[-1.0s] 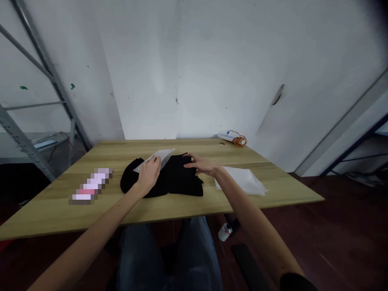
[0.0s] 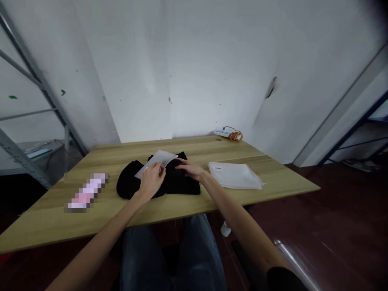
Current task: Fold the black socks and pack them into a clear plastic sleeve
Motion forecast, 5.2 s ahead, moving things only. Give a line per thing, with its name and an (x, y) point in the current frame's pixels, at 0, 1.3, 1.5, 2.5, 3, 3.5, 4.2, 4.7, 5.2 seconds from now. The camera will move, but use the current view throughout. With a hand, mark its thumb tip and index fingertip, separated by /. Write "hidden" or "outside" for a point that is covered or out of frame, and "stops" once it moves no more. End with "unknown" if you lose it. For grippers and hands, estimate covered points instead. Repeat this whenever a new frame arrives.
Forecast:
folded black sock: (173, 167) (169, 168) (169, 166) (167, 167) hidden hidden (165, 167) (165, 169) (168, 167)
left hand: (164, 169)/(164, 171) (156, 174)/(156, 173) (155, 174)/(157, 173) (159, 173)/(160, 172) (156, 174)/(158, 172) (157, 175)/(157, 167) (157, 173)/(161, 168) (155, 171)/(158, 169) (165, 171)/(168, 168)
right hand: (175, 168)/(172, 160) (171, 170)/(171, 161) (170, 166)/(172, 158) (165, 165)/(170, 158) unknown

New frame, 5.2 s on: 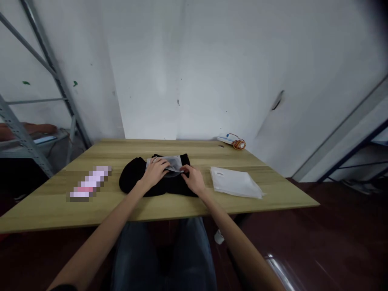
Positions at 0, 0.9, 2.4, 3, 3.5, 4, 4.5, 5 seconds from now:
left hand: (167, 171)/(171, 168) (179, 173)/(180, 173) (167, 170)/(166, 162) (156, 165)/(159, 160) (160, 170)/(163, 160) (165, 172)/(165, 163) (164, 168)/(162, 156) (158, 186)/(158, 173)
right hand: (183, 174)/(180, 170) (182, 172)/(178, 172) (169, 169)/(170, 161) (169, 169)/(170, 160) (169, 171)/(170, 163) (168, 171)/(169, 163) (170, 167)/(171, 157) (172, 187)/(173, 175)

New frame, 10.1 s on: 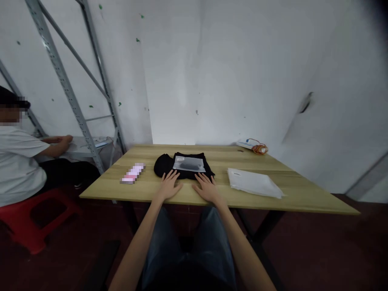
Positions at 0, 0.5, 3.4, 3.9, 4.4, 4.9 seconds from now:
clear plastic sleeve: (189, 164) (189, 164) (231, 158) stops
folded black sock: (189, 166) (189, 166) (234, 159) (231, 157) stops
left hand: (181, 183)/(180, 174) (181, 183)/(180, 174) (177, 165)/(176, 162) (175, 159)/(175, 156) (176, 159)/(178, 152) (168, 169)/(173, 169)
right hand: (192, 184)/(194, 175) (193, 184)/(194, 175) (217, 159)/(216, 157) (201, 161)/(199, 157) (206, 158)/(202, 153) (208, 174)/(203, 171)

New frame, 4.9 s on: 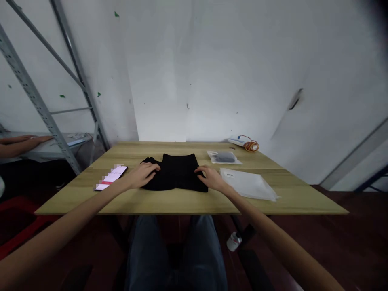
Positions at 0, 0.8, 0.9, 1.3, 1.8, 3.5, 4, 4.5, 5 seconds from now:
left hand: (154, 172)/(160, 171) (150, 160)/(150, 157) (147, 161)/(149, 159) (152, 172)/(156, 169) (138, 183)/(139, 184) (141, 169)/(138, 172) (143, 166)/(139, 166) (142, 164)/(137, 167) (146, 155)/(145, 153)
right hand: (199, 175)/(195, 172) (196, 179)/(190, 176) (196, 181)/(190, 177) (197, 177)/(192, 172) (204, 186)/(201, 182) (205, 171)/(206, 178) (201, 162)/(201, 162) (149, 177)/(160, 164) unknown

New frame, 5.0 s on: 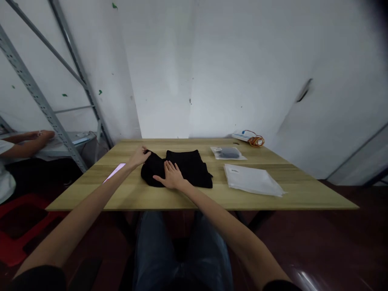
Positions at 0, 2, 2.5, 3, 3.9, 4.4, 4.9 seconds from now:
black sock: (176, 168) (177, 165) (179, 162) (191, 163) (185, 167) stops
clear plastic sleeve: (253, 179) (253, 179) (253, 179) (253, 179) (250, 179) (237, 169) (188, 164)
left hand: (149, 152)/(148, 151) (168, 155)/(164, 162) (169, 153)/(165, 155) (201, 162)/(193, 155) (178, 172)/(181, 171) (184, 175)/(184, 166) (174, 172)/(176, 171)

